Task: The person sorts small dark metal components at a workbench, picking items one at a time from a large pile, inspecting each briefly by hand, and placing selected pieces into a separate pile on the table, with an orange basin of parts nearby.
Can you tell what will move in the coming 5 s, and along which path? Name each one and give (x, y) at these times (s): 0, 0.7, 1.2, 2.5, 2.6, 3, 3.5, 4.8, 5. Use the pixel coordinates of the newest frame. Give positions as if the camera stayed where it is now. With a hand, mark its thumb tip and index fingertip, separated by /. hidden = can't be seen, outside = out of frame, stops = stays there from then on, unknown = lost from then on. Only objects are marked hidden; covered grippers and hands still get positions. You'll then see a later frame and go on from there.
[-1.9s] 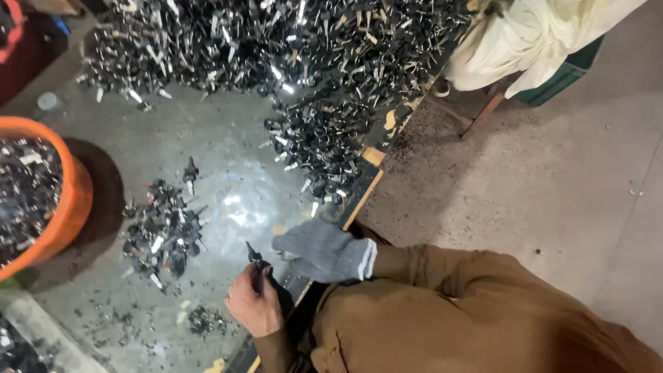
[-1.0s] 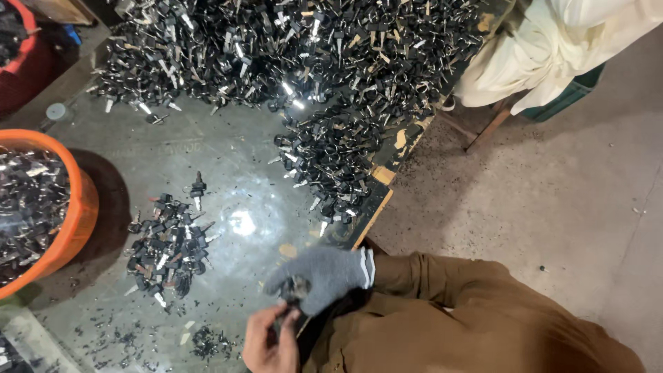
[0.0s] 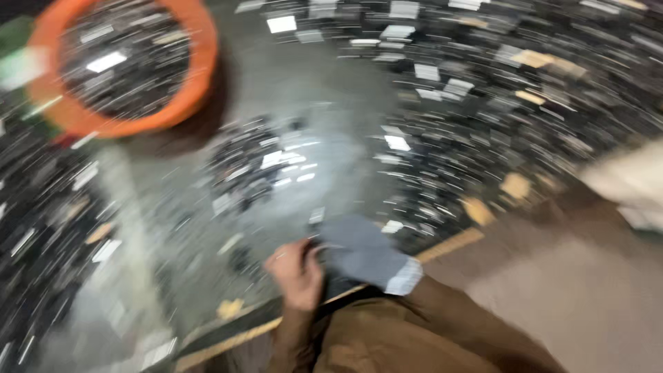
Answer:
small metal pliers: (322, 247) (325, 236) (324, 234) hidden hidden hidden hidden (351, 251) (355, 230)
black-headed keys on a ring: (315, 228) (311, 223) (313, 220) (309, 223) (310, 220) (320, 224) (305, 234) (326, 257) (323, 248)
left hand: (311, 252)/(309, 242) (316, 237)/(314, 229) (320, 234)/(317, 228) (306, 239)/(305, 228) (307, 241)/(303, 223) (318, 255)/(298, 233) (298, 256)/(285, 236) (329, 275)/(324, 265) (309, 263)/(313, 249)
right hand: (327, 250)/(317, 234) (320, 243)/(316, 227) (316, 240)/(312, 225) (318, 242)/(318, 230) (323, 249)/(319, 231) (325, 256)/(322, 242) (324, 271)/(320, 255) (337, 271)/(325, 225) (335, 251)/(338, 201)

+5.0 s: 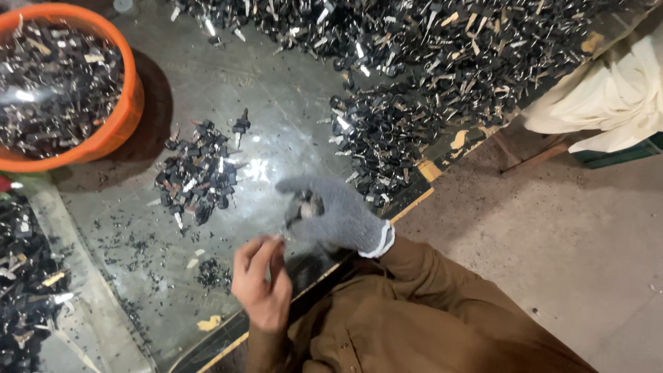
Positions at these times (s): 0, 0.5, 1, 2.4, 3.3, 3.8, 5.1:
small metal pliers: (309, 208) (292, 239) hidden hidden hidden hidden hidden
black-headed keys on a ring: (284, 234) (274, 229) (273, 224) (279, 217) (282, 217) (281, 226) (277, 240)
left hand: (275, 252)/(274, 237) (275, 249)/(272, 241) (273, 250)/(271, 242) (286, 241)/(286, 233) (284, 245)/(283, 238) (279, 255)/(278, 237) (287, 268)/(268, 249)
right hand: (293, 232)/(286, 185) (295, 250)/(289, 222) (286, 252)/(279, 230) (294, 230)/(284, 219) (294, 239)/(296, 235) (282, 245)/(286, 238) (293, 256)/(287, 250)

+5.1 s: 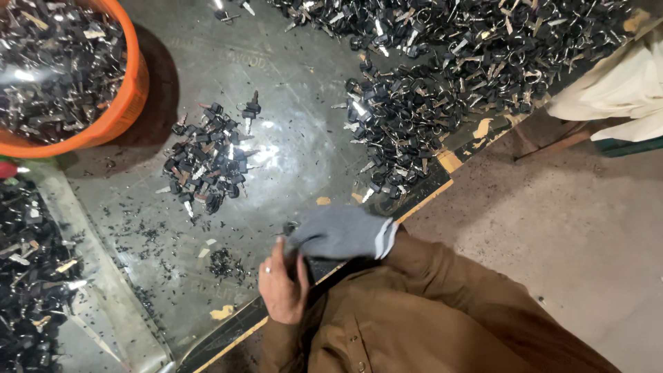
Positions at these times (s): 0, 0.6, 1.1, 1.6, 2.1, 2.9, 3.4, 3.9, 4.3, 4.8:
small metal pliers: hidden (369, 212) (362, 214) (350, 234) (336, 256) hidden hidden (319, 221) (316, 222) (313, 224)
black-headed keys on a ring: (289, 231) (245, 180) (245, 180) (245, 180) (245, 180) (245, 180) (245, 180) (245, 180) hidden hidden
black-headed keys on a ring: hidden hidden (299, 140) (313, 246) (320, 254) (302, 209) (302, 205) (304, 206) (298, 203) (304, 216)
left hand: (299, 259)/(280, 240) (358, 93)/(354, 55) (289, 164)/(301, 139) (312, 256)/(304, 246) (315, 266)/(310, 251) (301, 241)/(301, 229) (301, 232)/(299, 223) (304, 230)/(301, 221) (296, 232)/(296, 211) (303, 230)/(298, 218)
right hand: (307, 249)/(300, 242) (358, 229)/(348, 174) (347, 233)/(338, 186) (316, 256)/(309, 240) (326, 265)/(313, 237) (317, 236)/(316, 228) (316, 230)/(309, 223) (313, 224)/(309, 212) (307, 232)/(305, 222) (308, 223)/(309, 216)

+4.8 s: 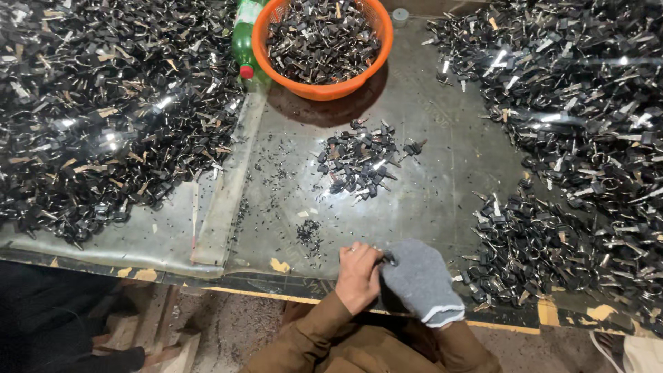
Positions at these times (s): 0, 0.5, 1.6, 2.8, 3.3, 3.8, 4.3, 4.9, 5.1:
small metal pliers: (396, 271) (392, 270) (382, 270) (404, 270) (395, 271) (402, 271) (392, 267) (380, 263) (378, 256)
black-headed keys on a ring: (387, 258) (393, 246) (379, 243) (393, 247) (389, 249) stops
left hand: (377, 267)/(383, 256) (374, 257)/(382, 242) (371, 272)/(377, 246) (380, 267)/(392, 255) (378, 268)/(383, 262) (381, 262)/(382, 251) (381, 264)/(381, 259) (375, 267)/(375, 240) (374, 269)/(373, 242)
right hand: (387, 266)/(390, 261) (391, 277)/(391, 254) (378, 271)/(376, 255) (401, 273)/(408, 257) (394, 275)/(395, 256) (393, 270)/(396, 251) (388, 267)/(390, 262) (386, 277)/(389, 255) (384, 268)/(384, 251)

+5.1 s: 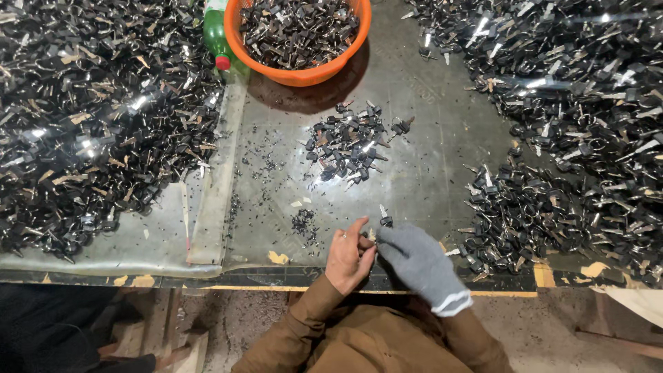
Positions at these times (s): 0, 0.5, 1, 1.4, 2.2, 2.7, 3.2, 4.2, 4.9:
small metal pliers: (375, 237) (376, 258) (393, 258) (415, 268) (398, 251) (392, 250) (398, 248) hidden hidden
black-headed keys on a ring: (383, 225) (372, 230) (380, 253) (385, 279) (392, 228) (391, 227) (391, 225) (391, 224) (379, 222)
left hand: (372, 250)/(369, 224) (365, 254)/(366, 230) (375, 268)/(375, 242) (392, 288)/(383, 273) (378, 244)/(382, 234) (372, 245)/(379, 238) (372, 245)/(379, 237) (374, 241)/(375, 236) (364, 246)/(369, 236)
right hand: (382, 248)/(381, 231) (376, 261)/(374, 243) (385, 278)/(391, 232) (398, 269)/(406, 235) (396, 257)/(402, 231) (390, 251)/(388, 232) (394, 248)/(392, 229) (385, 247)/(386, 240) (377, 249)/(382, 242)

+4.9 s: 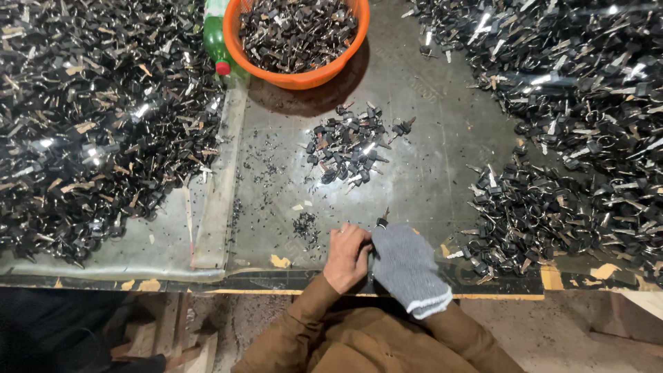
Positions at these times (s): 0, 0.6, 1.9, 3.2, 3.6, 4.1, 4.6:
small metal pliers: hidden (375, 249) (448, 281) (445, 266) (428, 244) (406, 245) (402, 244)
black-headed keys on a ring: hidden hidden hidden (401, 229) (418, 234) (400, 223) (398, 222)
left hand: (366, 248)/(370, 239) (367, 247)/(364, 221) (373, 211)/(374, 179) (390, 226)/(400, 215) (403, 260)/(414, 248) (390, 243)/(394, 236) (386, 249)/(393, 242)
right hand: (379, 251)/(384, 244) (378, 261)/(379, 237) (428, 281)/(457, 251) (420, 275)/(438, 247) (409, 250)/(416, 222) (400, 250)/(403, 232) (400, 248)/(396, 228)

